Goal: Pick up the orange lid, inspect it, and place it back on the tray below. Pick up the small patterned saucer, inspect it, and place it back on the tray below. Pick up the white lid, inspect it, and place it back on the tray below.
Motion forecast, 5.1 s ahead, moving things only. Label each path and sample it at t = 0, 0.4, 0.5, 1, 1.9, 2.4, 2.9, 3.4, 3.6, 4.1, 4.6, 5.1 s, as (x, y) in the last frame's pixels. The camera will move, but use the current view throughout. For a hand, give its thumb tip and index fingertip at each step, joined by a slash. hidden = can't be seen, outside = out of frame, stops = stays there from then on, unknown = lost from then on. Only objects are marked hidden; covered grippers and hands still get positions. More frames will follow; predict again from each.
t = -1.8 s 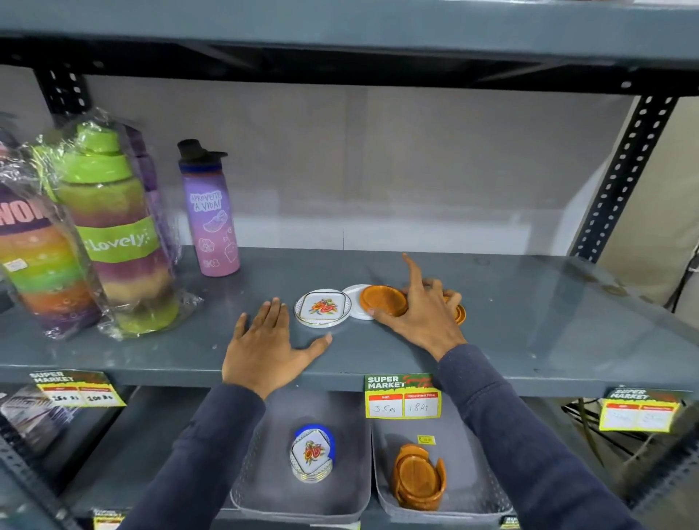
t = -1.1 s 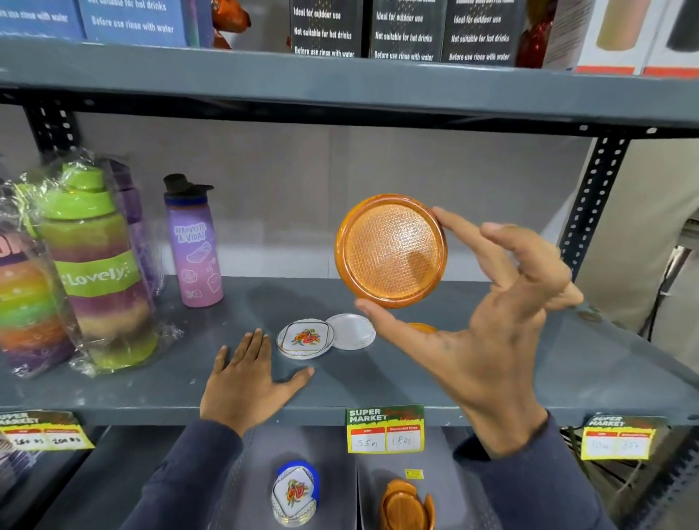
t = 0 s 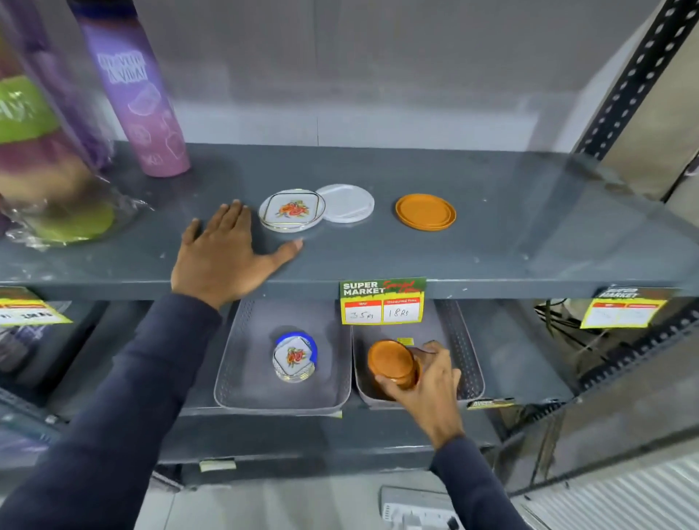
small floral patterned saucer: (292, 210) (292, 210) (292, 210) (292, 210) (291, 209) (310, 42) (318, 113) (269, 372) (272, 365) (283, 367) (292, 355) (283, 349)
left hand: (297, 245)/(245, 207) (298, 243)/(246, 206) (297, 243)/(245, 206) (299, 245)/(246, 206) (295, 242)/(244, 200) (282, 230)/(248, 198) (272, 236)/(252, 212) (280, 236)/(246, 211) stops
right hand: (377, 384)/(414, 354) (385, 382)/(420, 349) (386, 382)/(415, 347) (415, 338)/(441, 325) (263, 227)/(302, 155) (254, 102)/outside (255, 220)/(425, 34) (250, 403)/(279, 344) (253, 385)/(275, 351) (265, 385)/(287, 361) (282, 374)/(293, 350) (290, 276)/(345, 210)

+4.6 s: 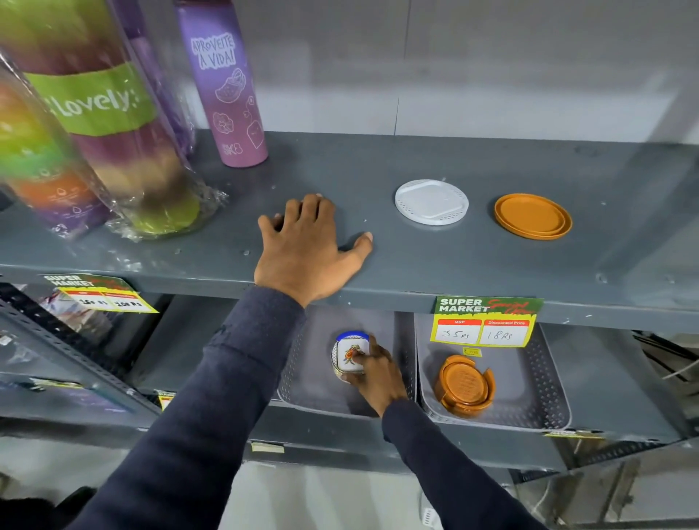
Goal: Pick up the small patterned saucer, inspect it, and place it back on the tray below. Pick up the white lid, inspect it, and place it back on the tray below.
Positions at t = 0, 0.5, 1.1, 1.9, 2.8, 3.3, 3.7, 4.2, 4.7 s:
white lid with floral face: (431, 202) (431, 202) (429, 199) outside (382, 385) (343, 374) (344, 366) (346, 361) (349, 354)
right hand: (343, 374)/(353, 349) (400, 294)/(480, 220) (396, 207)/(454, 144) (549, 65)/outside (403, 370)/(388, 356) (353, 382)/(350, 363) (352, 381)/(375, 362) (332, 370)/(374, 345) (337, 375)/(362, 329)

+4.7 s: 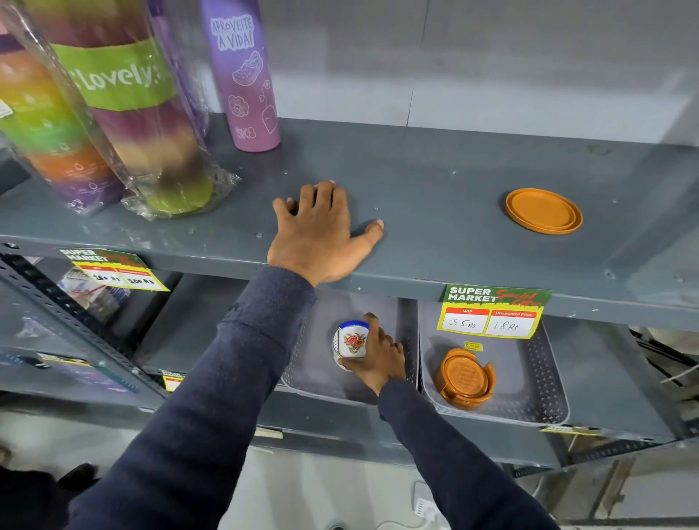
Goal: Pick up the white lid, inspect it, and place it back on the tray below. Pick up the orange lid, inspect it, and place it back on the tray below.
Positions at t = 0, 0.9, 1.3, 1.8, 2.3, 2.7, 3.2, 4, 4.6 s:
orange round lid: (543, 211) (544, 205) (562, 178) hidden outside outside (524, 386) (472, 371) (470, 373)
right hand: (340, 362)/(366, 319) (494, 209)/(582, 148) (503, 197)/(599, 127) unknown

